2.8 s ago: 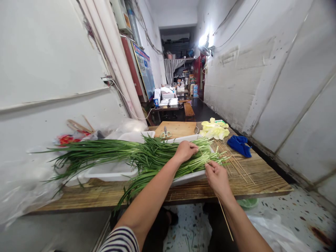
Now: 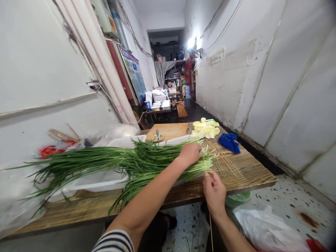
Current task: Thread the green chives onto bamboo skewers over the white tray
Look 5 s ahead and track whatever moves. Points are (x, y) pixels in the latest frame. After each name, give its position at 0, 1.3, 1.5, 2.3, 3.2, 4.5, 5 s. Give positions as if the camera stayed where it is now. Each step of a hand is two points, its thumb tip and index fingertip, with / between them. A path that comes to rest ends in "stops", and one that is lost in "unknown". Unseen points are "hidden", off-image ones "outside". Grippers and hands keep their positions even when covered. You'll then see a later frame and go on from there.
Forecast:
bamboo skewer: (209, 204) (213, 196) (213, 196) (213, 195) (213, 195) (207, 203) (209, 202)
left hand: (200, 153)/(201, 154) (197, 150)/(197, 149) (196, 151)/(197, 149) (196, 150)/(196, 149) (196, 151)/(196, 149) (198, 155)/(200, 156) (202, 158)/(202, 158)
right hand: (206, 174)/(202, 172) (203, 163)/(200, 167) (202, 163)/(200, 167) (202, 164)/(198, 165) (202, 164)/(198, 163) (203, 172)/(200, 166) (202, 173)/(199, 165)

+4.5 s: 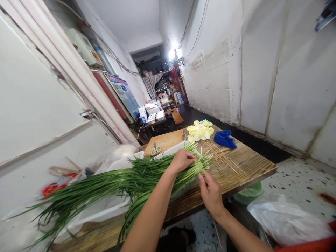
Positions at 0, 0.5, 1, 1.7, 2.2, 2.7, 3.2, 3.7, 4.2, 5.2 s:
bamboo skewer: (211, 207) (211, 206) (213, 207) (213, 209) (215, 196) stops
left hand: (194, 160)/(197, 160) (199, 161)/(199, 162) (195, 160)/(197, 160) (188, 157)/(189, 156) (190, 155)/(190, 153) (192, 153)/(196, 151) (191, 154)/(193, 152) stops
right hand: (201, 176)/(198, 171) (199, 178)/(196, 170) (201, 176)/(198, 171) (202, 180)/(200, 174) (197, 167)/(196, 167) stops

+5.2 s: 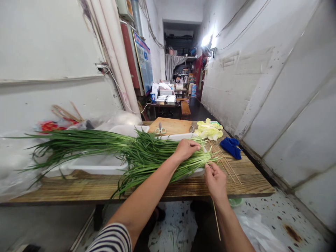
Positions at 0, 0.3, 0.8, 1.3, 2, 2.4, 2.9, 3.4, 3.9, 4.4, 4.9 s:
left hand: (200, 148)/(201, 147) (200, 148)/(201, 147) (192, 145)/(196, 146) (192, 147)/(192, 146) (192, 145)/(192, 147) (197, 143)/(198, 146) (201, 145)/(203, 145) (198, 149)/(201, 150) stops

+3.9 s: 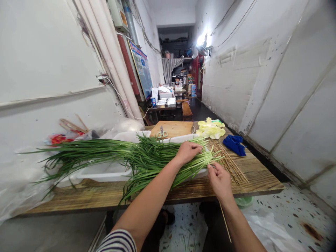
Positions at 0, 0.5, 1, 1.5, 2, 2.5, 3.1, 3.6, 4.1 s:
left hand: (201, 149)/(203, 151) (201, 149)/(203, 152) (201, 149)/(203, 151) (201, 149)/(203, 150) (201, 150)/(204, 150) (201, 152)/(204, 151) (195, 146)/(197, 146) (200, 148)/(203, 147) (202, 148)/(202, 150)

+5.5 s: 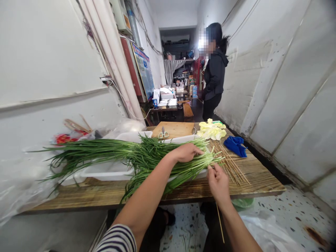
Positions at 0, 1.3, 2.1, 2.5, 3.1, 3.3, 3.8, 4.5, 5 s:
left hand: (196, 153)/(204, 156) (197, 140)/(199, 141) (200, 144)/(204, 143) (203, 150)/(204, 149) (203, 149)/(204, 149) (203, 149)/(203, 149) (203, 149)/(203, 149) (202, 151)/(204, 150) (197, 143)/(198, 143)

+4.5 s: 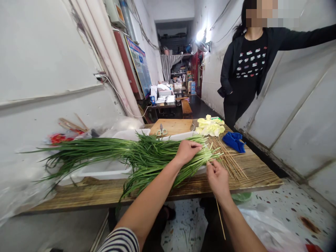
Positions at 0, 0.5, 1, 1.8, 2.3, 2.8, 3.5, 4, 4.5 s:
left hand: (201, 148)/(202, 147) (195, 140)/(197, 140) (190, 141)/(192, 142) (200, 145)/(203, 146) stops

